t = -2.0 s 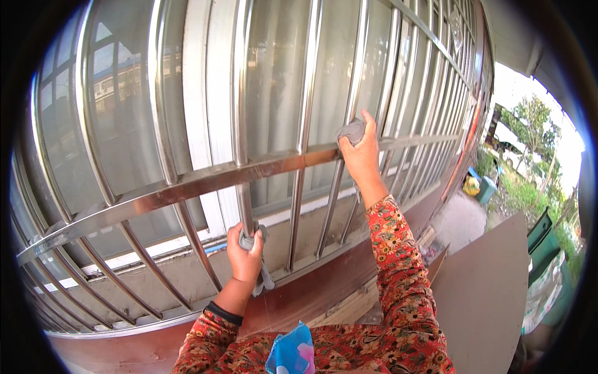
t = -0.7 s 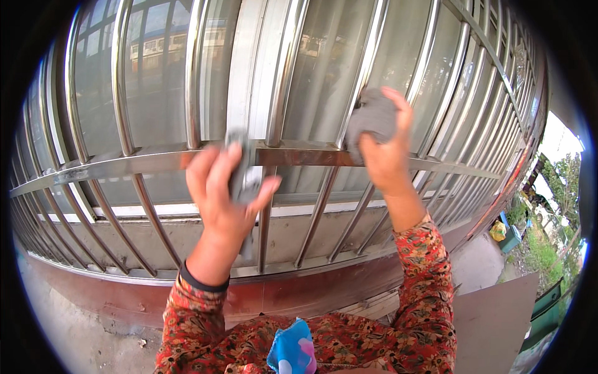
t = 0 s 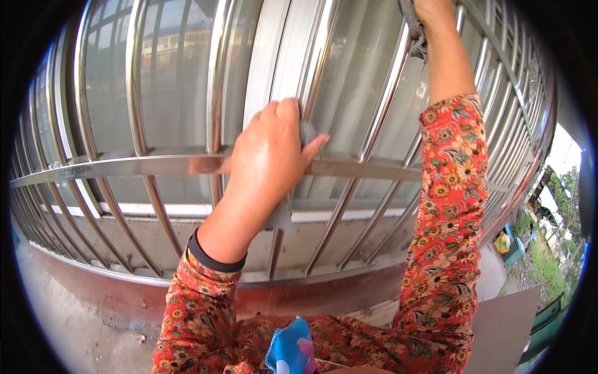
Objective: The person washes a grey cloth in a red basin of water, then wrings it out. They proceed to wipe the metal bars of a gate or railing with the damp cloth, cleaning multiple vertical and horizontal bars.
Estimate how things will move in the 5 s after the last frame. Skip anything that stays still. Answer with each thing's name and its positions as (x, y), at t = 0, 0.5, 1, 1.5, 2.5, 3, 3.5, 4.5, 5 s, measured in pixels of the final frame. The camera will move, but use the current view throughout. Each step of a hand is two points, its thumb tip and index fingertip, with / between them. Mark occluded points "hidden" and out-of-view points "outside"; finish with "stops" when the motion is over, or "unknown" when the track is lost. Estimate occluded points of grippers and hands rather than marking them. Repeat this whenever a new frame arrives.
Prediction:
grey-green cloth: (304, 137) (294, 135) (284, 129) (278, 148) (275, 196) (269, 201) (271, 206) (264, 233) (262, 271)
grey cloth: (413, 28) (335, 144) (309, 155) (365, 179) (345, 203) (347, 198) (330, 214) (320, 234) (304, 271)
left hand: (318, 138)/(289, 114) (310, 132)/(282, 122) (305, 126)/(275, 129) (295, 156)/(281, 135) (264, 180)/(259, 161) (287, 182)/(286, 165) (289, 207)/(283, 195) (283, 234)/(271, 225) (276, 271)/(263, 261)
right hand: outside (336, 152)/(331, 117) (308, 161)/(313, 146) (343, 175)/(385, 151) (342, 207)/(356, 172) (345, 183)/(339, 173) (324, 203)/(325, 190) (311, 227)/(321, 214) (305, 274)/(312, 253)

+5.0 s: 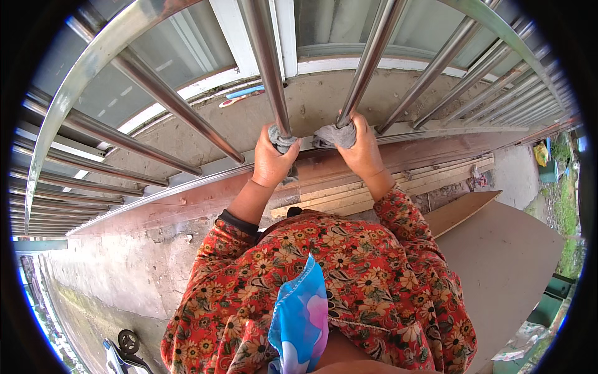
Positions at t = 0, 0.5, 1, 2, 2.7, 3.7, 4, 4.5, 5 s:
grey-green cloth: (281, 142) (282, 141) (288, 138) (284, 142) (265, 124) (270, 144) (269, 146) stops
grey cloth: (336, 137) (344, 149) (314, 151) (419, 83) (401, 83) (393, 144) (393, 144) (393, 138) (421, 131)
left hand: (299, 140)/(282, 129) (300, 142)/(287, 128) (305, 143)/(290, 124) (299, 141)/(285, 127) (279, 112)/(260, 101) (287, 135)/(270, 125) (285, 137)/(268, 127) (283, 138)/(265, 128) (282, 139)/(263, 130)
right hand: (337, 139)/(345, 113) (349, 152)/(351, 127) (321, 152)/(316, 132) (409, 77)/(426, 66) (389, 85)/(416, 66) (389, 142)/(399, 119) (396, 144)/(401, 126) (396, 140)/(400, 122) (420, 129)/(427, 117)

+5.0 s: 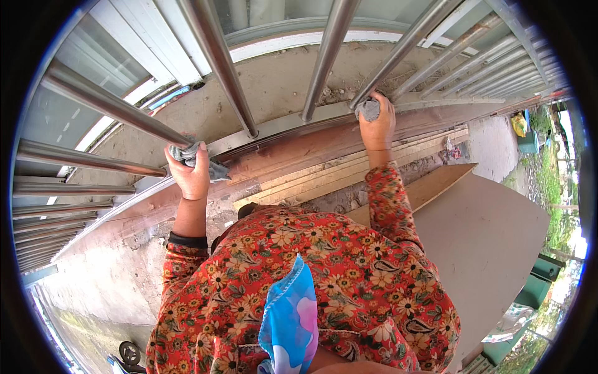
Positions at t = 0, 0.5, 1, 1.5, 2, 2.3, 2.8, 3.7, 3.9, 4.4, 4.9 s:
grey-green cloth: (190, 157) (189, 156) (188, 157) (189, 157) (190, 155) (191, 151) (202, 150) (220, 156) (191, 188) (178, 167) (176, 157)
grey cloth: (368, 110) (381, 111) (365, 116) (364, 115) (372, 119) (360, 121) (326, 117) (272, 158) (272, 162) (231, 171) (180, 168)
left hand: (202, 143)/(183, 138) (200, 143)/(181, 138) (201, 144)/(181, 139) (201, 144)/(182, 139) (203, 144)/(188, 137) (205, 142)/(189, 133) (216, 149)/(193, 132) (215, 166)/(208, 151) (193, 189)/(183, 175) (186, 178)/(168, 167) (186, 165)/(170, 153)
right hand: (367, 108)/(374, 94) (375, 107)/(397, 91) (362, 127)/(372, 93) (369, 97)/(374, 84) (378, 105)/(391, 98) (363, 113)/(375, 104) (329, 114)/(336, 97) (273, 144)/(289, 129) (270, 155)/(282, 138) (230, 165)/(236, 146) (178, 160)/(177, 133)

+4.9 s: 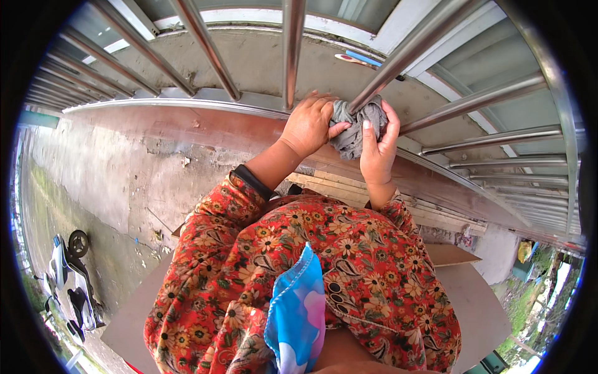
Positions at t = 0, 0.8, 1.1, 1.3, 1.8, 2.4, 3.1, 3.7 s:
grey-green cloth: (338, 111) (284, 98) (272, 126) (274, 89) (221, 118) (178, 95) (185, 112) (165, 77)
grey cloth: (360, 129) (305, 112) (294, 151) (278, 123) (264, 136) (221, 122) (206, 114) (208, 76)
left hand: (344, 125)/(333, 102) (283, 108)/(273, 96) (272, 135)/(269, 116) (268, 111)/(271, 92) (222, 119)/(214, 110) (178, 99)/(168, 92) (185, 114)/(181, 102) (176, 75)/(166, 61)
right hand: (366, 122)/(383, 103) (309, 112)/(306, 94) (300, 153)/(291, 134) (291, 134)/(279, 110) (275, 139)/(261, 117) (228, 117)/(211, 100) (214, 116)/(207, 93) (198, 74)/(226, 51)

